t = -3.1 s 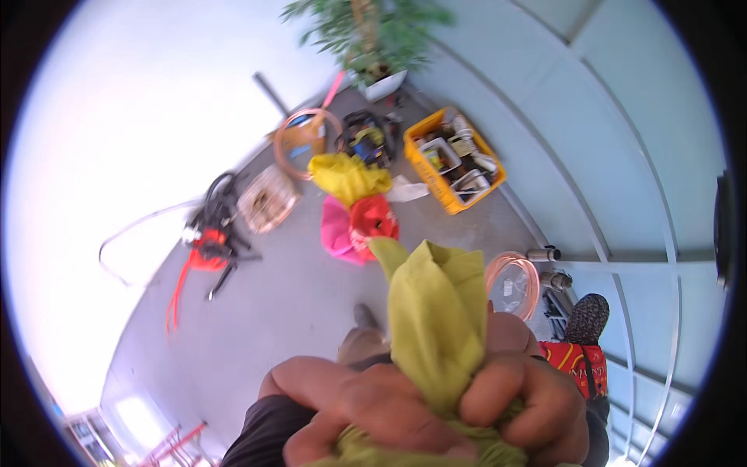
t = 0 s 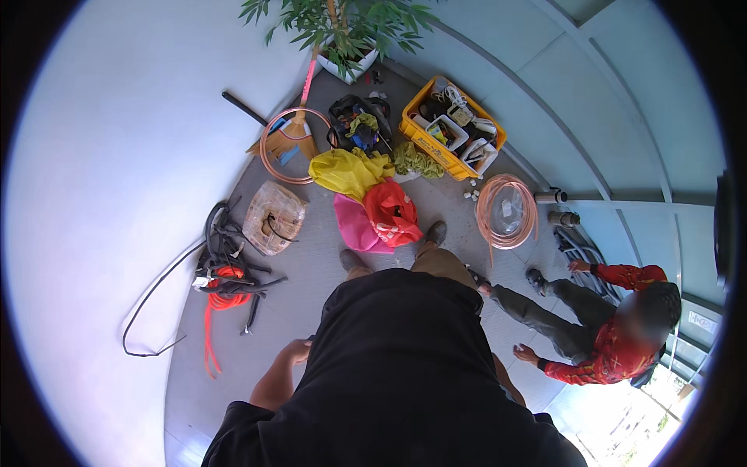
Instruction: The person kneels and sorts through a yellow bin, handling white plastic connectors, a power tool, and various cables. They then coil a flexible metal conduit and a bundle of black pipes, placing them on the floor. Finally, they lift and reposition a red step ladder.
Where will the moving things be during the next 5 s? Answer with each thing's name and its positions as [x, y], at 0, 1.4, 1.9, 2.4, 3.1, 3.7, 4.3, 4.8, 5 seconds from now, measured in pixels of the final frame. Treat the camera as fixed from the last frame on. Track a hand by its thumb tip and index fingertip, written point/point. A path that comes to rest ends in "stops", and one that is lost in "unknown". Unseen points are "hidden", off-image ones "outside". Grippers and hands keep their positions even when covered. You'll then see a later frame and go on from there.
yellow tote bag: [348, 172] [348, 172] [348, 172] [348, 172] [348, 172] [341, 171] [323, 167] [319, 182] [315, 186]
handful of white-grey plastic connectors: [472, 190] [472, 190] [460, 198] [447, 206] [412, 190] [379, 177] [337, 176] [342, 172] [330, 165]
white plastic connectors: hidden hidden hidden [440, 223] [387, 229] [355, 195] [322, 216] hidden hidden
left hand: [313, 345]/[312, 346] [459, 227]/[464, 223] [478, 202]/[480, 196] [442, 227]/[441, 221] [392, 230]/[388, 227] [363, 188]/[358, 192] [330, 209]/[324, 207] [323, 194]/[319, 193] [305, 222]/[299, 221]
right hand: [473, 348]/[472, 347] [472, 192]/[469, 182] [476, 190]/[476, 184] [446, 213]/[445, 211] [460, 208]/[462, 209] [369, 174]/[374, 176] [326, 171]/[327, 178] [332, 167]/[338, 174] [321, 162]/[326, 167]

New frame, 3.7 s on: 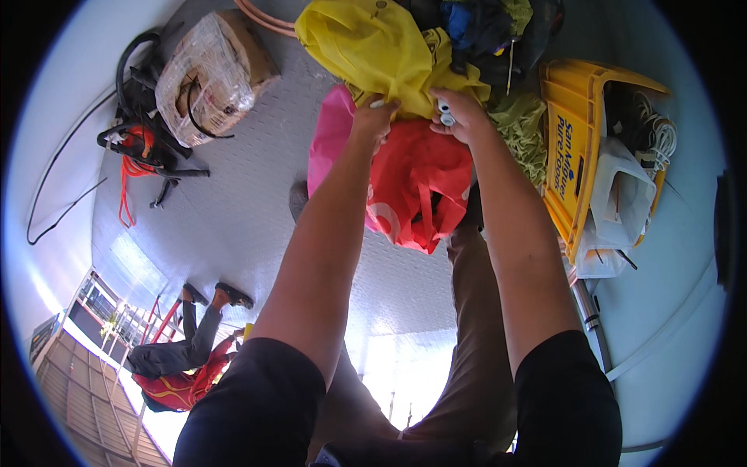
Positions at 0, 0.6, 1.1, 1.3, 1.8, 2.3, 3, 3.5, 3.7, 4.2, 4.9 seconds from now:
yellow tote bag: [376, 53] [259, 87] [282, 82] [272, 81] [295, 64] [272, 46] [307, 74] [277, 118] [274, 216] [278, 337] [267, 386]
handful of white-grey plastic connectors: [446, 113] [305, 138] [337, 122] [325, 55] [135, 178] hidden hidden hidden hidden hidden hidden
white plastic connectors: [377, 105] [251, 172] hidden hidden hidden hidden hidden hidden hidden hidden hidden
left hand: [400, 106]/[387, 101] [276, 164]/[268, 145] [303, 86]/[300, 75] [239, 129]/[234, 115] [136, 179]/[201, 156] [291, 60]/[304, 41] [207, 153]/[209, 146] [278, 157]/[304, 156] [235, 257]/[274, 253] [306, 390]/[281, 347] [263, 389]/[221, 340]
right hand: [432, 90]/[437, 100] [282, 86]/[279, 111] [323, 69]/[330, 106] [303, 26]/[320, 46] [327, 25]/[322, 33] [241, 87]/[262, 79] [434, 126]/[433, 109] [268, 244]/[271, 204] [331, 241]/[299, 183] [295, 337]/[296, 315] [290, 384]/[305, 352]

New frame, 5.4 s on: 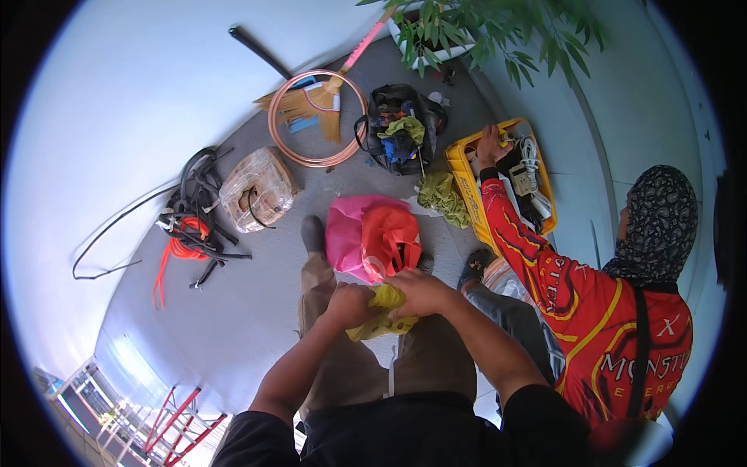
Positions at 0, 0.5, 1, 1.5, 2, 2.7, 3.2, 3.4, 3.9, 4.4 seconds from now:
yellow tote bag: [383, 311] [353, 211] [304, 142] [342, 123] [345, 131] stops
small copper tubing coil: [319, 118] [319, 118] [319, 118] [319, 118] [324, 130] [329, 102] [426, 205] [447, 260] [438, 339] [466, 332]
flexible metal conduit: hidden hidden [575, 197] [575, 197] [575, 197] [575, 197] [575, 197] [575, 197] [636, 272] [593, 301]
left hand: [379, 313]/[366, 303] [304, 270]/[302, 251] [288, 260]/[288, 254] [290, 258]/[291, 251] [287, 258]/[289, 251] [285, 261]/[284, 255] [310, 268]/[305, 263] [373, 212]/[368, 213] [628, 280]/[641, 257] [611, 313]/[597, 294]
right hand: [391, 319]/[387, 280] [356, 217]/[363, 212] [309, 143]/[312, 144] [356, 120]/[359, 122] [309, 181]/[315, 171] [318, 143]/[325, 143] [401, 277]/[406, 278] [429, 330]/[432, 325] [413, 383]/[415, 379] [459, 365]/[459, 360]

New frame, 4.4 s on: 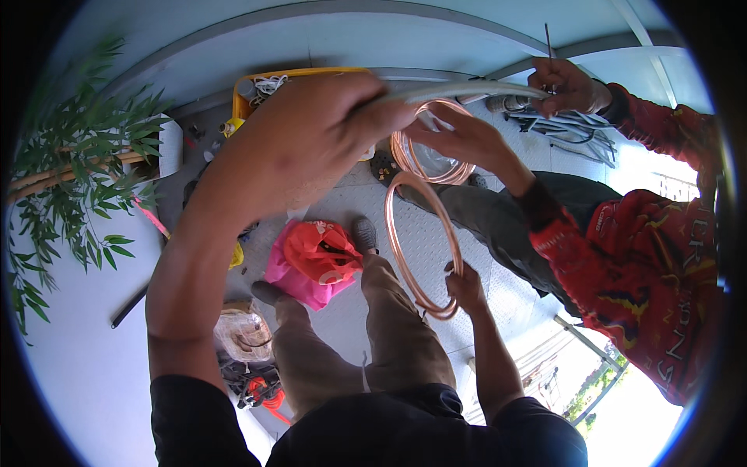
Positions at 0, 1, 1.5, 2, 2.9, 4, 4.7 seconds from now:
small copper tubing coil: [424, 245] [431, 147] stops
flexible metal conduit: [438, 91] [323, 353] [345, 377] [462, 420] [393, 384] [375, 434] [307, 376]
left hand: [399, 118]/[362, 128] [317, 394]/[312, 397] [325, 450]/[316, 449] [348, 464]/[345, 463] [376, 425]/[374, 419] [368, 442]/[383, 442] [304, 390]/[303, 390]
right hand: [450, 278]/[447, 272] [404, 258]/[401, 242] [406, 356]/[406, 343] unknown

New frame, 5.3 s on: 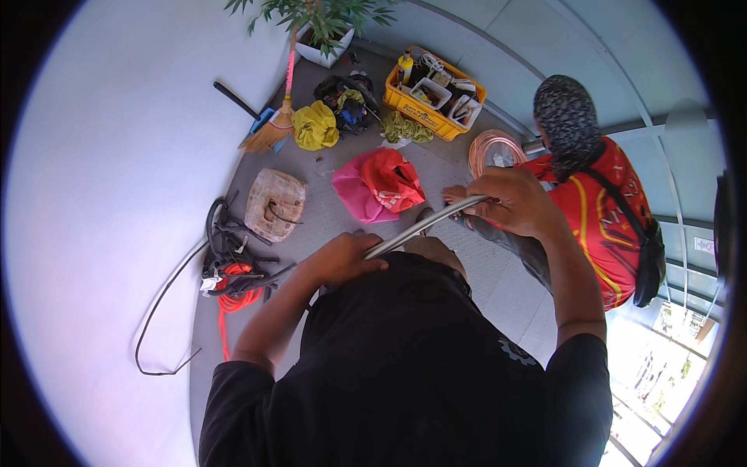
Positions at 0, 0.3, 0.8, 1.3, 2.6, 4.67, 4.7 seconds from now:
flexible metal conduit: [420, 226] [404, 234] [363, 278] [438, 237] [271, 293] [297, 176] [301, 173]
pink tote bag: [356, 193] [356, 193] [356, 193] [356, 193] [356, 193] [351, 154] [346, 160]
left hand: [384, 270]/[383, 252] [377, 273]/[385, 255] [350, 295]/[342, 284] [337, 305]/[328, 295] [271, 312]/[260, 318] [306, 191]/[314, 195] [308, 190]/[317, 195]
right hand: [468, 218]/[466, 200] [414, 257]/[414, 240] [464, 267]/[464, 248] [579, 162]/[588, 125] [385, 254]/[385, 235] [339, 180]/[342, 170] [339, 186]/[340, 172]

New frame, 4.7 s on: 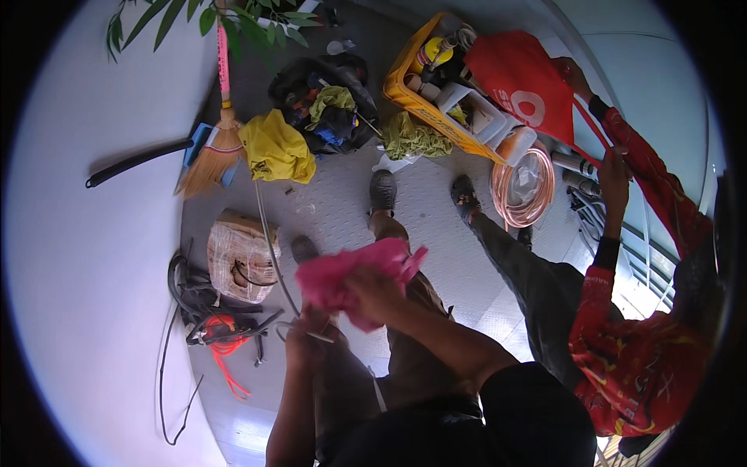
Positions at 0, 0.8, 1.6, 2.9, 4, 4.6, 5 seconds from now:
flexible metal conduit: [278, 274] [297, 293] [334, 308] outside outside hidden hidden
pink tote bag: [356, 278] [469, 55] [459, 74] [465, 106] stops
left hand: [301, 315]/[312, 303] [319, 331]/[327, 333] [347, 353]/[357, 357] outside outside outside outside
right hand: [346, 303]/[343, 277] [468, 64]/[487, 54] [430, 93]/[430, 89] outside [460, 444]/[478, 429] unknown

